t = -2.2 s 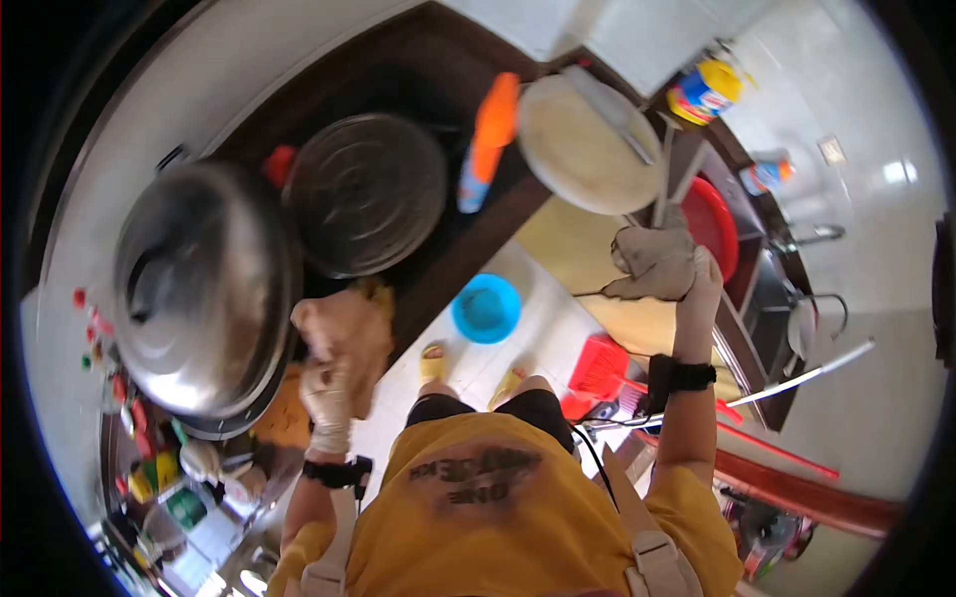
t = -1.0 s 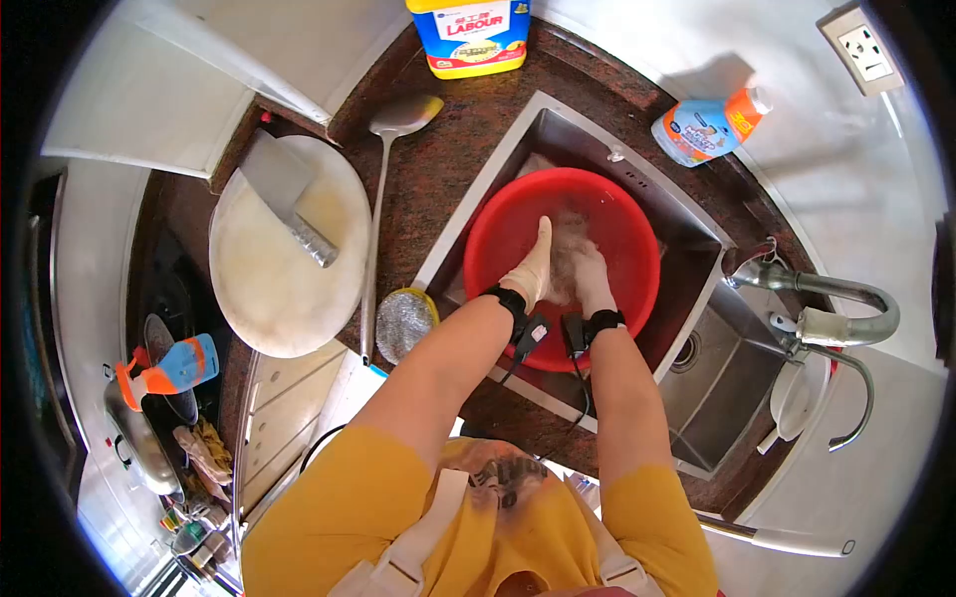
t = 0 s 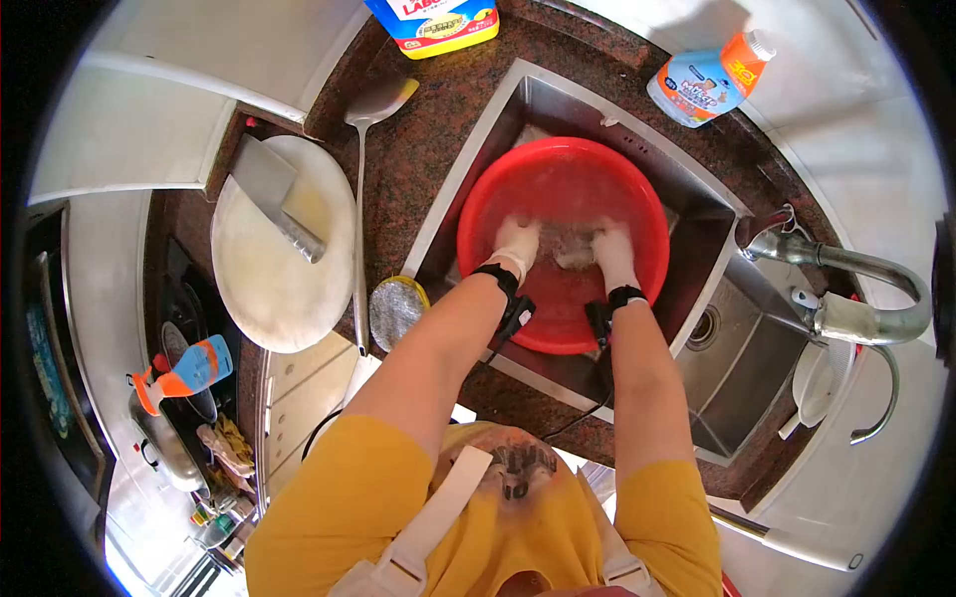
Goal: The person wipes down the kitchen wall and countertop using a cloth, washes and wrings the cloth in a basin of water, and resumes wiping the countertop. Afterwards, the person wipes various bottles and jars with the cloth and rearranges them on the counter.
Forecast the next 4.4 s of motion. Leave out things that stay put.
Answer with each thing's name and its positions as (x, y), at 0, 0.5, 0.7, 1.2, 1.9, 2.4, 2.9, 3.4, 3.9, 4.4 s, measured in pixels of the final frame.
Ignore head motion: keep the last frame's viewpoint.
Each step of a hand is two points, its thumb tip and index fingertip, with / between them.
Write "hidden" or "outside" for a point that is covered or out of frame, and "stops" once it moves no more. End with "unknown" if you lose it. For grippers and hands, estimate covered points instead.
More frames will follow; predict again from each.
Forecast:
grey-white cleaning cloth: (568, 246) (556, 238) (583, 231) (560, 258) (574, 229) (556, 283) (561, 280) (560, 310) (550, 345) (536, 337)
left hand: (545, 213)/(532, 224) (560, 205)/(576, 211) (578, 234)/(576, 245) (557, 263)/(544, 212) (546, 225)/(547, 221) (540, 277)/(539, 274) (505, 237)/(550, 264) (561, 319)/(586, 301) (568, 381)/(576, 371) (569, 366)/(555, 367)
right hand: (590, 227)/(591, 216) (563, 226)/(549, 219) (585, 206)/(577, 199) (577, 230)/(583, 224) (585, 239)/(578, 228) (556, 314)/(551, 282) (569, 293)/(568, 240) (538, 314)/(551, 250) (528, 334)/(506, 302) (526, 300)/(511, 290)

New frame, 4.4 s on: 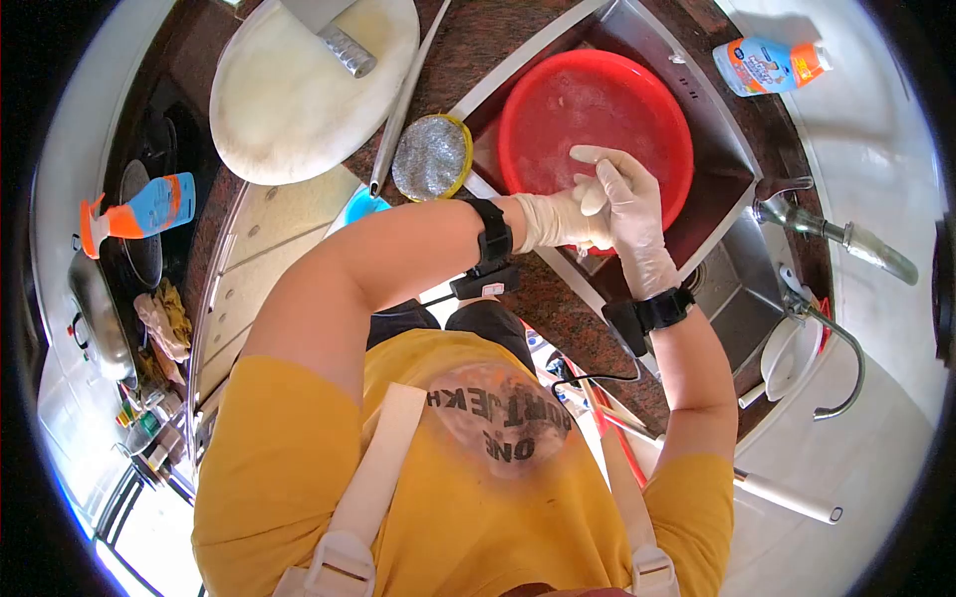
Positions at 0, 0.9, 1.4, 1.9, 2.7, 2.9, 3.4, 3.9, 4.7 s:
grey-white cleaning cloth: (593, 201) (597, 232) (393, 265) (288, 479) (227, 451) (209, 472) (265, 515) (301, 526) (231, 513)
left hand: (613, 243)/(599, 241) (589, 243)/(583, 240) (422, 263)/(417, 237) (303, 488)/(294, 475) (227, 451)/(229, 453) (209, 463)/(209, 465) (262, 508)/(258, 504) (303, 526)/(302, 528) (235, 515)/(232, 514)
right hand: (600, 158)/(582, 148) (627, 204)/(609, 190) (341, 266)/(328, 235) (301, 478)/(282, 442) (203, 467)/(188, 462) (149, 466)/(147, 457) (211, 519)/(204, 503) (278, 536)/(274, 525) (220, 516)/(222, 508)

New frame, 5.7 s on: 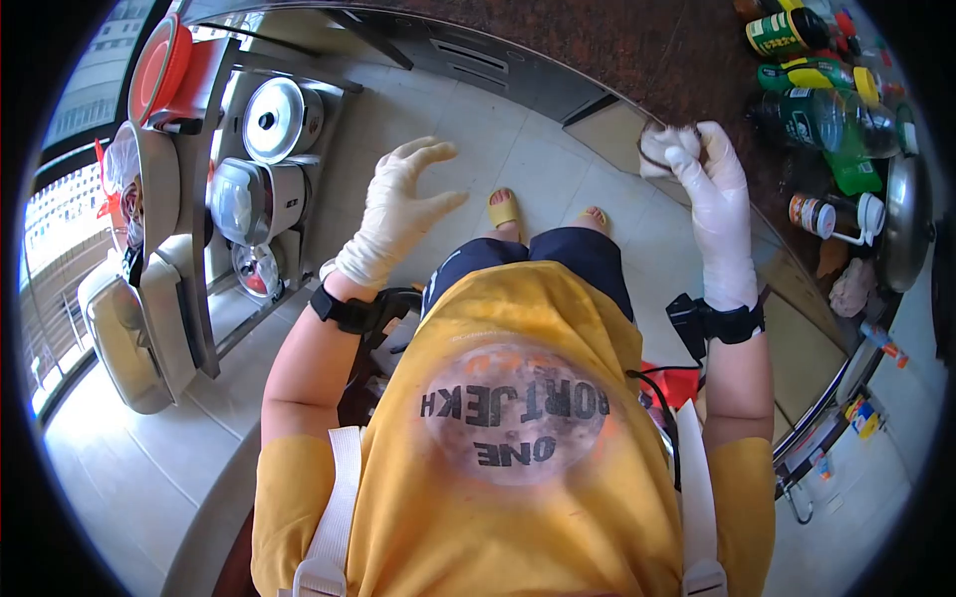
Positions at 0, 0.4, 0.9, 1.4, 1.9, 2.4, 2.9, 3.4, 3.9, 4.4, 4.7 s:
grey-white cleaning cloth: (668, 151) (581, 177) (644, 149) (626, 106) outside outside outside outside (773, 74) (875, 228) (856, 162)
left hand: (455, 193)/(450, 151) (483, 243)/(481, 228) (512, 194)/(506, 191) (600, 137)/(625, 41) outside outside outside outside (813, 92)/(806, 85) unknown
right hand: (669, 144)/(674, 141) (635, 162)/(638, 152) (674, 151)/(676, 140) (667, 58)/(665, 44) outside (658, 24)/outside (661, 16)/outside (670, 16)/outside (754, 87)/(729, 70) (851, 200)/(846, 182) (852, 141)/(840, 140)

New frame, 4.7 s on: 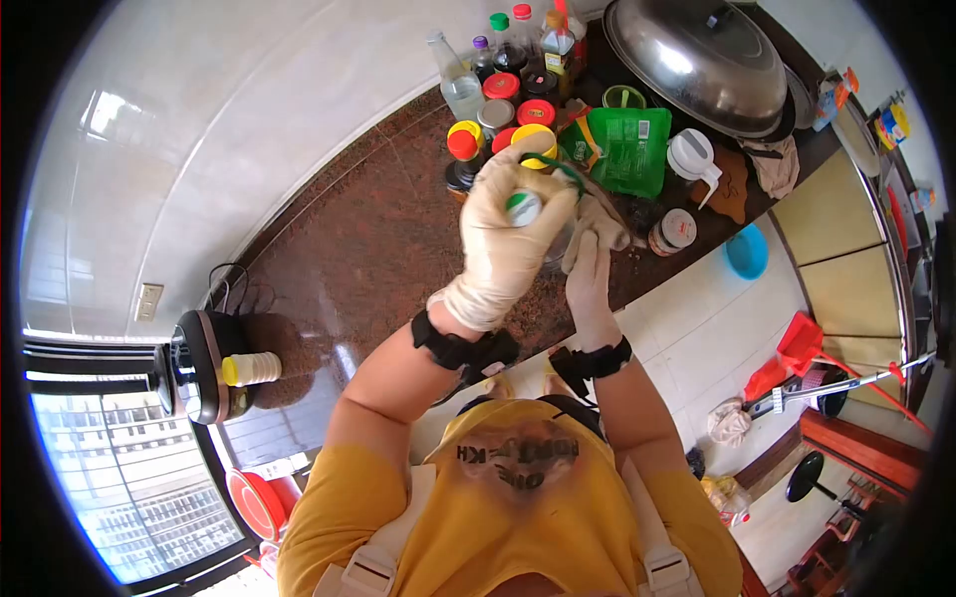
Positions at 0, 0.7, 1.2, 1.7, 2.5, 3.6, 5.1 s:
grey-white cleaning cloth: (597, 224) (456, 288) (407, 295) (354, 295) (511, 295) (482, 243) (523, 297)
large clear plastic bottle with green label and handle: (538, 227) (380, 295) (317, 243) (320, 226) (277, 206) (266, 194) (266, 194)
dark sauce bottle with red cap and green-yellow label: (468, 161) (468, 161) (468, 161) (468, 161) (468, 161) (469, 209) (323, 185)
left hand: (570, 193)/(556, 188) (226, 265)/(253, 273) (174, 222)/(185, 233) (181, 202)/(199, 202) (226, 157)/(233, 166) (462, 174)/(464, 177) (281, 137)/(284, 130)
right hand: (573, 226)/(570, 242) (457, 260)/(443, 256) (411, 263)/(406, 261) (358, 273)/(359, 260) (517, 295)/(514, 299) (452, 264)/(452, 253) (534, 289)/(537, 271)

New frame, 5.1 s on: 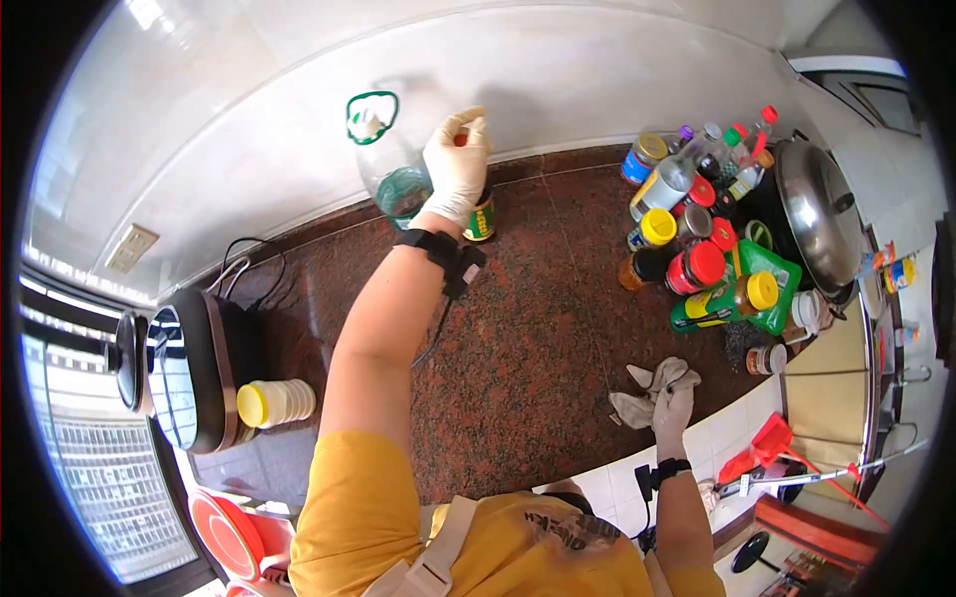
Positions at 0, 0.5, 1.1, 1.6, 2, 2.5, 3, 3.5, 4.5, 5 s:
grey-white cleaning cloth: (651, 391) (651, 391) (655, 394) (658, 391) (541, 280) (482, 353) (591, 371) (590, 372) (593, 371) (664, 394)
dark sauce bottle with red cap and green-yellow label: (475, 201) (476, 180) (467, 173) stops
clear glass bottle with silver cap: (671, 178) (671, 178) (682, 157) (642, 173) (547, 336) (432, 310) (331, 228) (364, 194) (375, 179) (375, 179)
left hand: (479, 118)/(482, 110) (474, 99)/(477, 92) (718, 144)/(689, 118) (692, 146)/(683, 164) (611, 331)/(580, 341) (344, 291)/(346, 309) (309, 163)/(311, 174) (354, 118)/(357, 130) (671, 153)/(652, 102) (738, 144)/(723, 132)
right hand: (665, 387)/(671, 371) (655, 388)/(668, 375) (654, 395)/(661, 390) (671, 383)/(670, 360) (567, 324)/(544, 335) (477, 305)/(469, 306) (602, 354)/(601, 337) (600, 359)/(593, 350) (607, 379)/(596, 369) (673, 397)/(666, 398)

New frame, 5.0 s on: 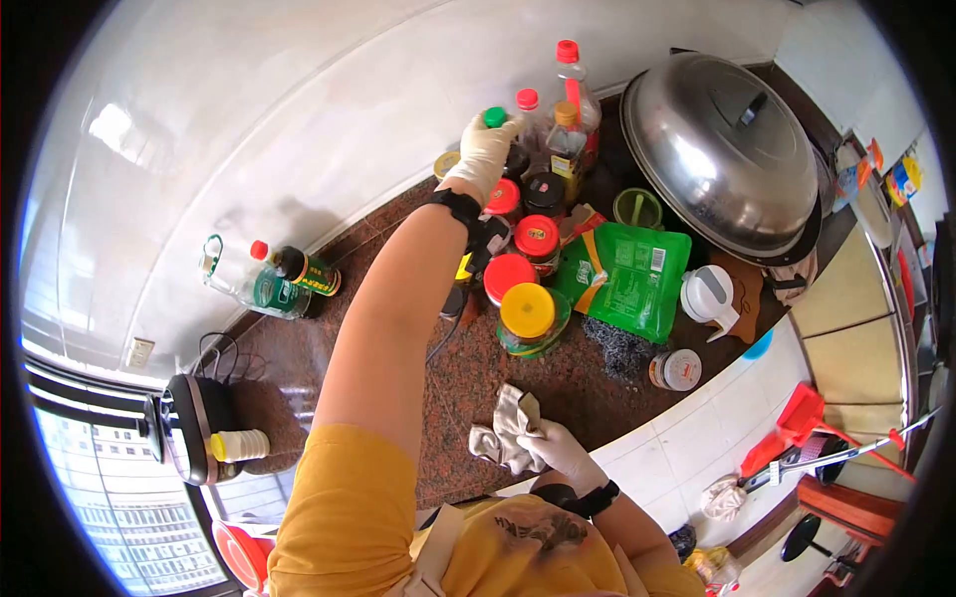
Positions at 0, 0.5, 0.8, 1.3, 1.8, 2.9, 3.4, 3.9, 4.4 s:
grey-white cleaning cloth: (508, 430) (509, 428) (459, 379) (444, 398) (435, 408) (438, 411) (444, 414) stops
dark bottle with green cap: (505, 146) (461, 135) (312, 293) (331, 412) (252, 338) (316, 248) (304, 243) stops
small oil bottle with orange-brown cap: (565, 146) (565, 146) (565, 146) (565, 146) (565, 146) (565, 146) (565, 146) (561, 161) (448, 139)
left hand: (526, 116)/(510, 112) (417, 76)/(415, 81) (288, 231)/(293, 247) (268, 426)/(261, 422) (239, 294)/(242, 307) (304, 196)/(295, 204) (473, 139)/(456, 90) (586, 140)/(563, 128) (382, 102)/(374, 101)
right hand: (519, 434)/(515, 433) (523, 433)/(523, 436) (451, 409)/(453, 382) (349, 363)/(342, 365) (433, 383)/(444, 366) (448, 400)/(448, 398) (447, 405)/(442, 402) (447, 407)/(441, 404) (451, 399)/(452, 398)

